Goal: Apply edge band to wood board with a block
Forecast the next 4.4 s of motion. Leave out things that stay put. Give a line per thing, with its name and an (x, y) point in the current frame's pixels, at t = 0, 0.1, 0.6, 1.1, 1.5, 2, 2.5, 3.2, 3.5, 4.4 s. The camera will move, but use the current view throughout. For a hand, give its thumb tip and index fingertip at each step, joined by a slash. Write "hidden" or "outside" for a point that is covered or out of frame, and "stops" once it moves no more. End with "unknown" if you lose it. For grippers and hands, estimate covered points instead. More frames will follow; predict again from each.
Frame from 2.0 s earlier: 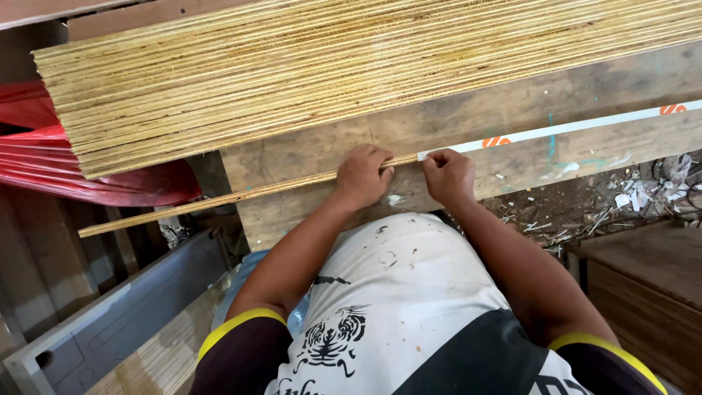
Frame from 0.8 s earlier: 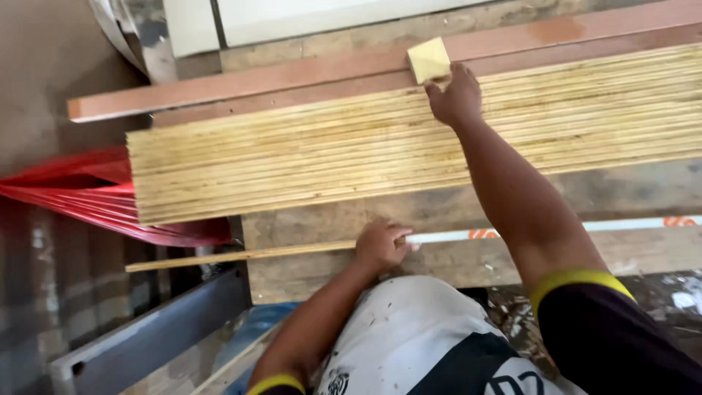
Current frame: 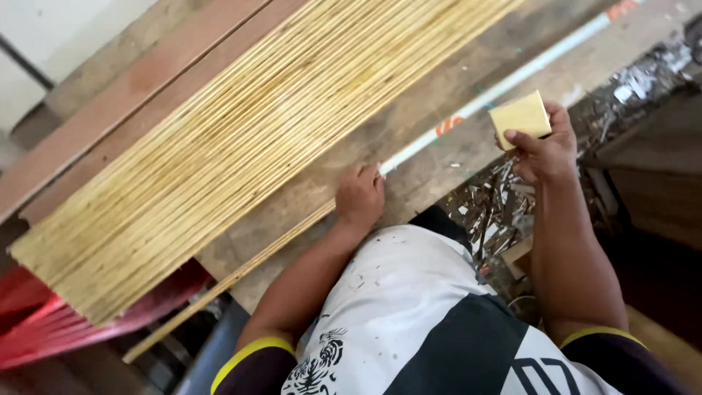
small yellow block: (520, 118) (520, 125) (453, 111) (386, 169) (400, 147) (400, 147) (425, 134) (438, 121) (434, 125) (466, 104)
long thin wood strip with white edge band: (395, 161) (395, 161) (389, 159) (397, 160) (389, 162) (387, 162) (390, 165) (392, 156) (398, 153) (441, 127)
left hand: (380, 180)/(378, 168) (381, 176)/(379, 165) (381, 176)/(372, 166) (380, 179)/(377, 169) (382, 175)/(376, 168) (384, 174)/(379, 166) (379, 171)/(380, 165) (377, 155)/(375, 150) (384, 173)/(376, 160) (432, 155)/(425, 129)
right hand: (500, 126)/(526, 107) (504, 130)/(525, 115) (449, 130)/(460, 118) (393, 181)/(397, 165) (404, 170)/(407, 154) (407, 172)/(411, 155) (429, 148)/(435, 128) (436, 139)/(438, 125) (448, 134)/(451, 117) (473, 118)/(476, 95)

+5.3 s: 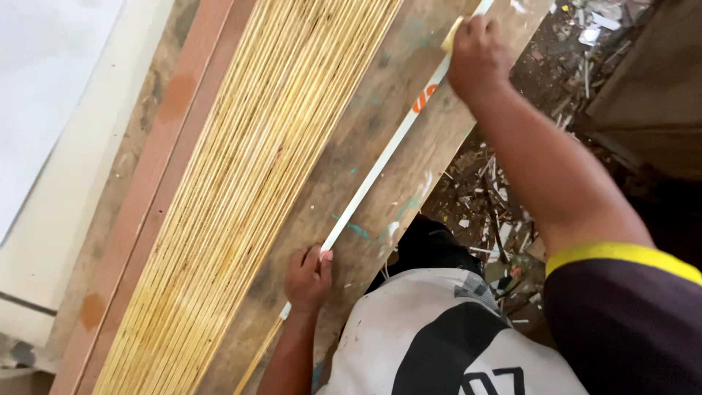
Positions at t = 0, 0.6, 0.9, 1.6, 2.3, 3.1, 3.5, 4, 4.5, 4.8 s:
small yellow block: (452, 35) (440, 74) outside outside outside outside outside outside outside outside
long thin wood strip with white edge band: (369, 182) (420, 111) (425, 104) (469, 41) outside outside outside outside outside outside
left hand: (328, 255)/(323, 251) (417, 133)/(403, 119) (415, 131)/(406, 117) (413, 126)/(405, 117) (471, 54)/(444, 48) outside outside outside outside outside
right hand: (466, 56)/(469, 31) (451, 77)/(449, 59) outside outside outside outside outside outside outside outside

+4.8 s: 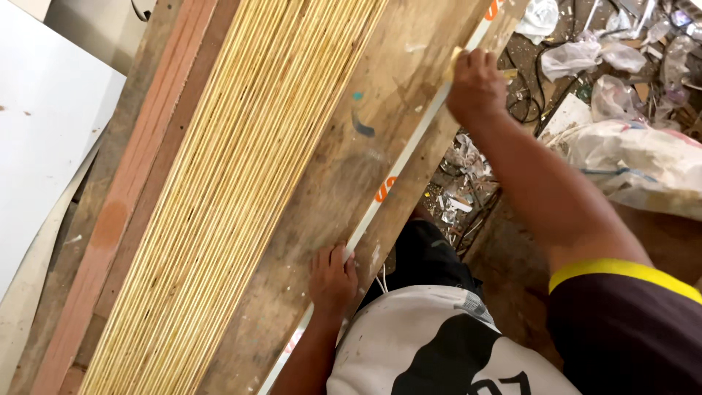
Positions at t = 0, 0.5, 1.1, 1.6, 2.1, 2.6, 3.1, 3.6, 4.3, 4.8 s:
small yellow block: (453, 63) (503, 8) (392, 188) (444, 89) (495, 3) (476, 39) (456, 78) outside outside outside
long thin wood strip with white edge band: (382, 194) (399, 161) (404, 160) (407, 162) (417, 147) (428, 114) (470, 62) (463, 70) (469, 61) (491, 31)
left hand: (349, 253)/(345, 246) (344, 259)/(339, 257) (355, 276)/(336, 258) (379, 217)/(372, 205) (374, 221)/(376, 212) (369, 238)/(358, 231) (441, 122)/(426, 107) (443, 113)/(435, 99) (429, 140)/(419, 126) (479, 68)/(470, 44)
right hand: (466, 82)/(467, 53) (494, 23)/(507, 5) (402, 193)/(398, 177) (445, 96)/(452, 80) (504, 28)/outside (521, 29)/(506, 12) (462, 84)/(464, 66) outside (545, 4)/outside outside

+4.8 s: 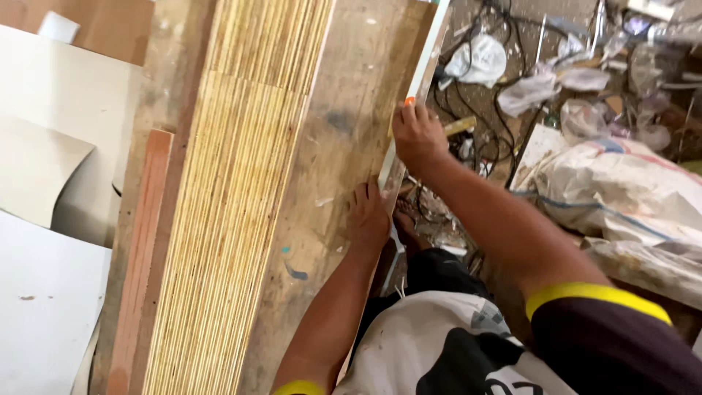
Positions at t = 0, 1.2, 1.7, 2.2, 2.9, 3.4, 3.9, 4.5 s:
small yellow block: (394, 123) (422, 40) (402, 96) (431, 0) outside outside outside (368, 228)
long thin wood strip with white edge band: (387, 167) (393, 135) (392, 140) (416, 76) (416, 75) (413, 75) (411, 85) outside
left hand: (386, 198)/(371, 181) (379, 195)/(367, 181) (396, 168)/(376, 156) (410, 103)/(398, 90) (407, 112)/(398, 98) (405, 113)/(395, 98) (409, 107)/(397, 92) (357, 280)/(347, 254)
right hand: (399, 128)/(400, 110) (440, 53)/(432, 54) (408, 106)/(408, 85) (436, 11)/outside outside outside outside (359, 230)/(357, 216)

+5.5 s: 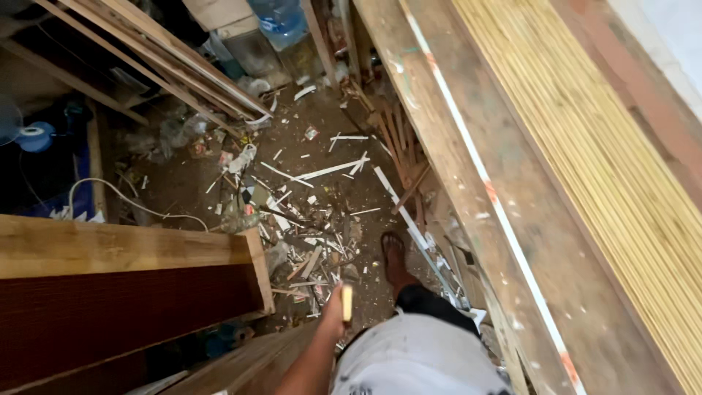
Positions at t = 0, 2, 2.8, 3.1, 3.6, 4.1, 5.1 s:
left hand: (344, 275)/(353, 291) (230, 28)/(228, 34) outside outside outside outside outside
right hand: (398, 259)/(399, 250) (419, 3)/(420, 8) outside outside outside outside outside

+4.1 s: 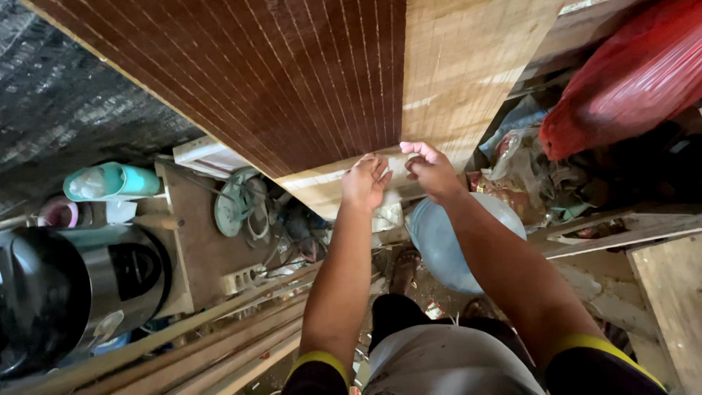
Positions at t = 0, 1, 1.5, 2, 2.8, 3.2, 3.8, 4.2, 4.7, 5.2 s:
short brown and white edge band strip: hidden (401, 129) (455, 154) (540, 194) outside outside outside outside outside outside
left hand: (376, 158)/(375, 151) (374, 154)/(373, 151) (379, 145)/(372, 150) (387, 149)/(379, 158) (650, 298)/(661, 307) outside outside outside outside outside
right hand: (408, 165)/(401, 145) (411, 200)/(416, 209) unknown

